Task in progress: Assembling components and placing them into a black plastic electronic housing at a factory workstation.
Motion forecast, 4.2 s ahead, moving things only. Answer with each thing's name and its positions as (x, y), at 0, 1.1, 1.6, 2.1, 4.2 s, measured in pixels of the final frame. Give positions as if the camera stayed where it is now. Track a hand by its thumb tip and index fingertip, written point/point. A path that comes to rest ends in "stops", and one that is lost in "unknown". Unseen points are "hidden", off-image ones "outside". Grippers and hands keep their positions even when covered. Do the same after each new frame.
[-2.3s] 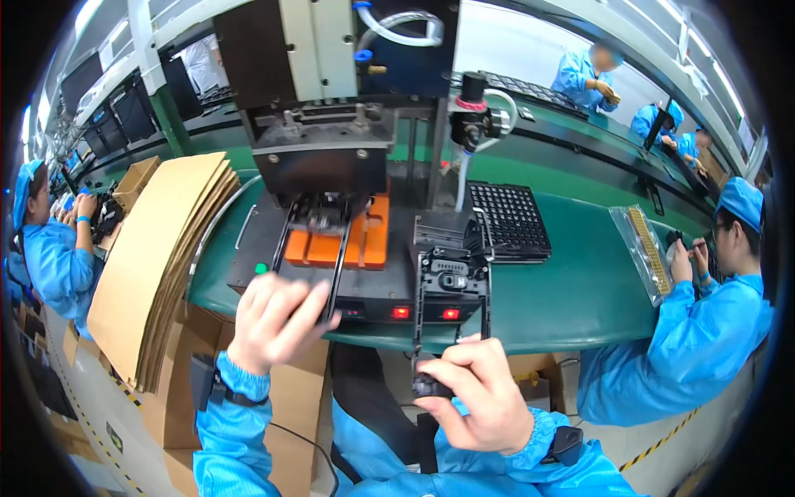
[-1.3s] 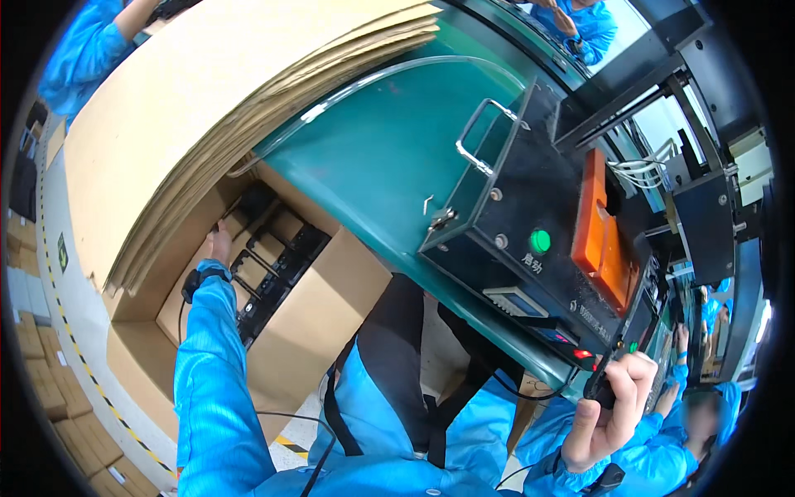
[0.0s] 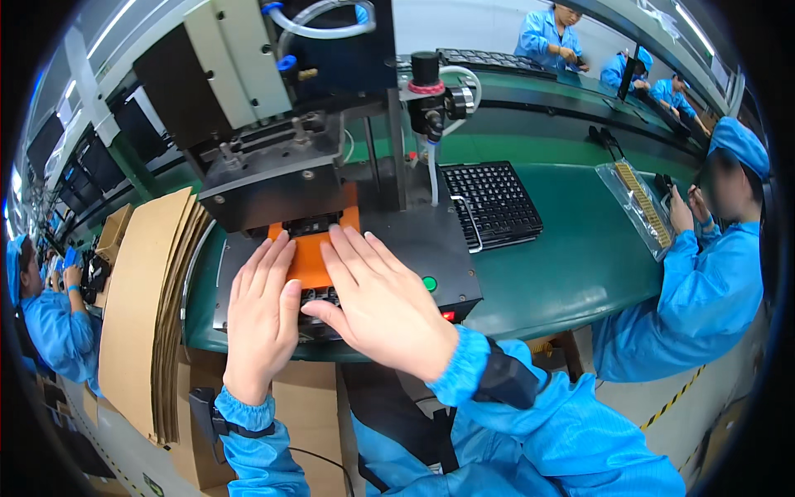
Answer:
black plastic housing frame: (606, 142) (606, 142) (606, 142) (599, 141) (572, 236)
left hand: (292, 281)/(289, 245) (404, 413)/(403, 407) (399, 410)/(401, 409) (395, 417)/(395, 413) unknown
right hand: (316, 299)/(335, 244) (511, 202)/(509, 201) (505, 192)/(503, 191) (593, 163)/(592, 163) (580, 224)/(579, 220)

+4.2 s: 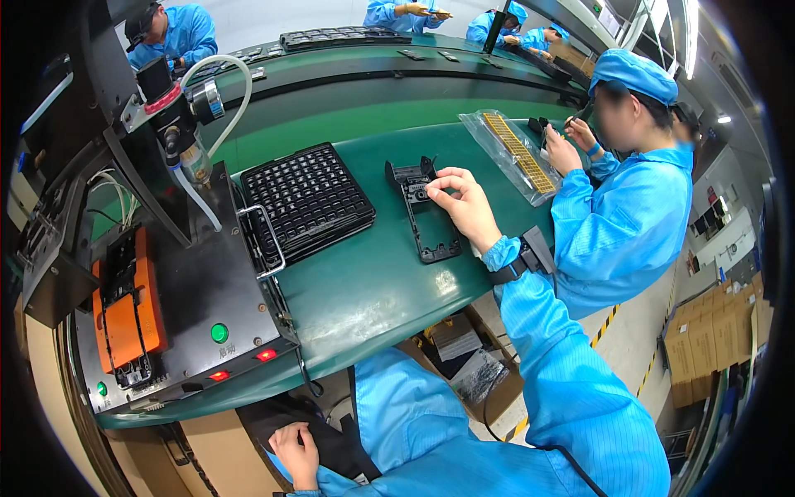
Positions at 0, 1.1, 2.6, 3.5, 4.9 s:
black plastic housing frame: (124, 304) (124, 304) (114, 315) outside hidden
black plastic housing frame: (422, 209) (422, 209) (392, 299) (145, 408) (117, 320)
right hand: (430, 192)/(429, 188) (427, 190)/(424, 174) (409, 408)/(402, 380) (201, 462)/(188, 425) (164, 396)/(133, 368)

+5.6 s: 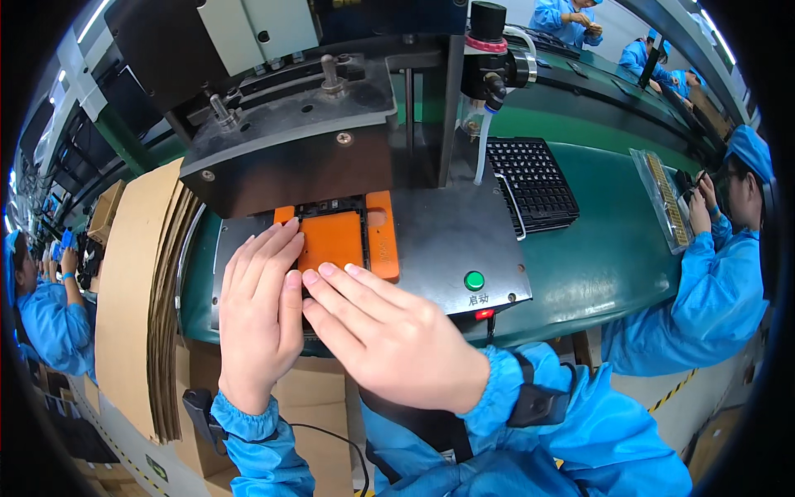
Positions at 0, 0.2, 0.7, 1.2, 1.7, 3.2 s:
left hand: (291, 273)/(297, 240) (292, 272)/(299, 239) (284, 325)/(262, 269) unknown
right hand: (332, 333)/(322, 295) (336, 303)/(363, 228) (423, 343)/(445, 268) (521, 184)/(518, 178) (516, 185)/(514, 183) (585, 225)/(582, 223)

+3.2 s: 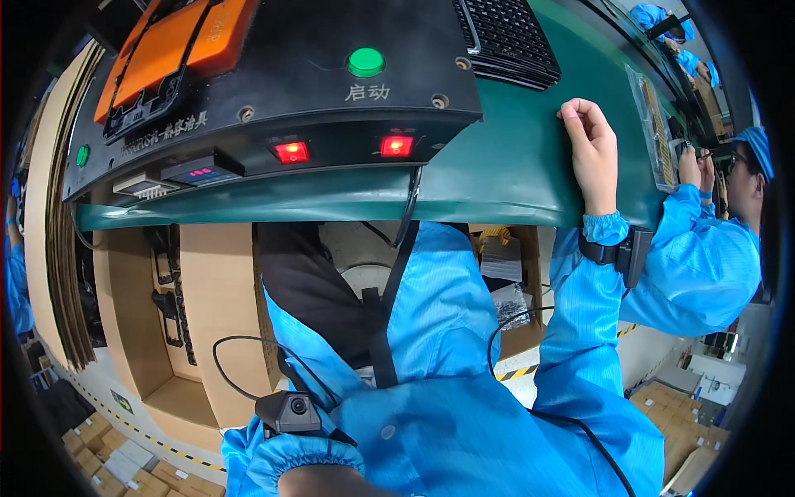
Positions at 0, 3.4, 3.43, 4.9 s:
right hand: (566, 107)/(562, 106) (564, 126)/(564, 127) stops

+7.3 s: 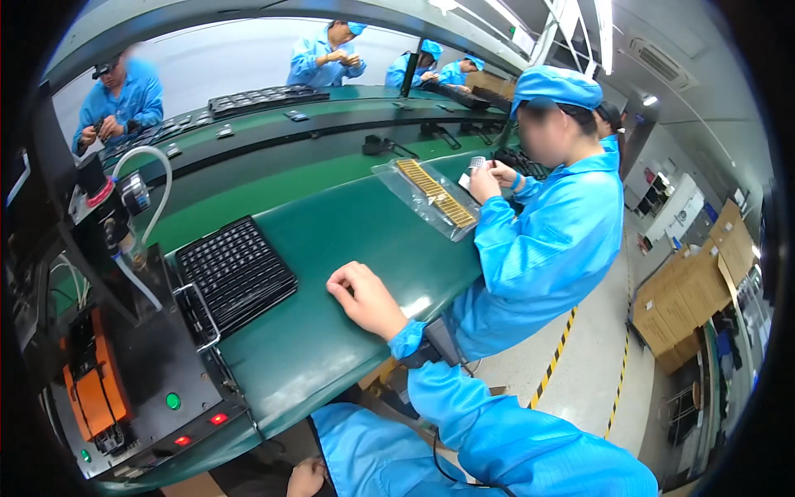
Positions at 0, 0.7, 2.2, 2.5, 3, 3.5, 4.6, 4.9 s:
black plastic housing frame: (386, 147) (386, 147) (386, 147) (386, 147) (386, 147) (366, 152) (363, 285) (363, 285)
right hand: (338, 286)/(341, 284) (341, 282)/(345, 281) (342, 285)/(345, 286) (342, 285)/(344, 285) (361, 223)/(359, 224) (377, 177)/(379, 172) (387, 267)/(388, 263) (379, 266)/(382, 264)

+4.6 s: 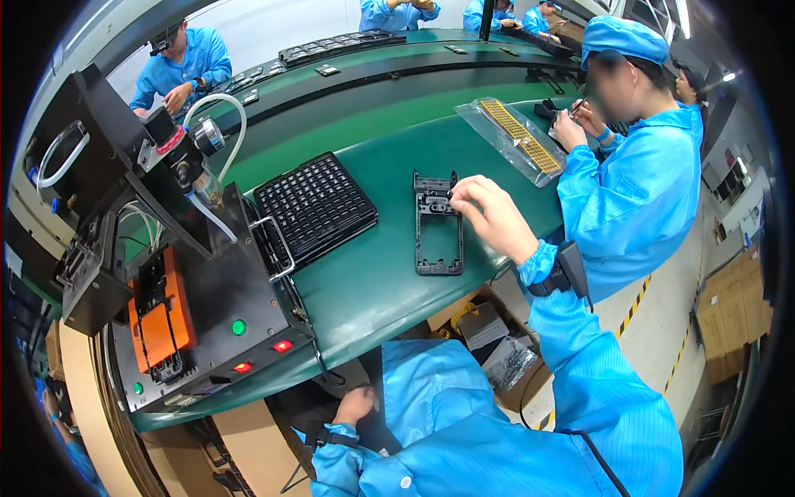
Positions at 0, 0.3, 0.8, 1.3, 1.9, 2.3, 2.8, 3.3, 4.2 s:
black plastic housing frame: (157, 318) (157, 318) (157, 318) (157, 318) (157, 318) (157, 318) (157, 318) (160, 319) (175, 484)
black plastic housing frame: (437, 224) (437, 224) (437, 224) (437, 224) (437, 224) (424, 220) (401, 274) (256, 367) (192, 363)
left hand: (373, 390)/(373, 390) (371, 388)/(371, 386) (373, 386)/(371, 386) (373, 386)/(372, 386) (372, 384)/(372, 388) (372, 385)/(371, 388) (303, 425)/(302, 412) (195, 359)/(172, 335) outside
right hand: (456, 205)/(457, 202) (449, 204)/(451, 202) (443, 202)/(447, 202) (441, 199)/(445, 199) (438, 201)/(442, 192) (425, 274)/(429, 250) (427, 372)/(419, 337) (324, 456)/(295, 430) (260, 413)/(243, 387)

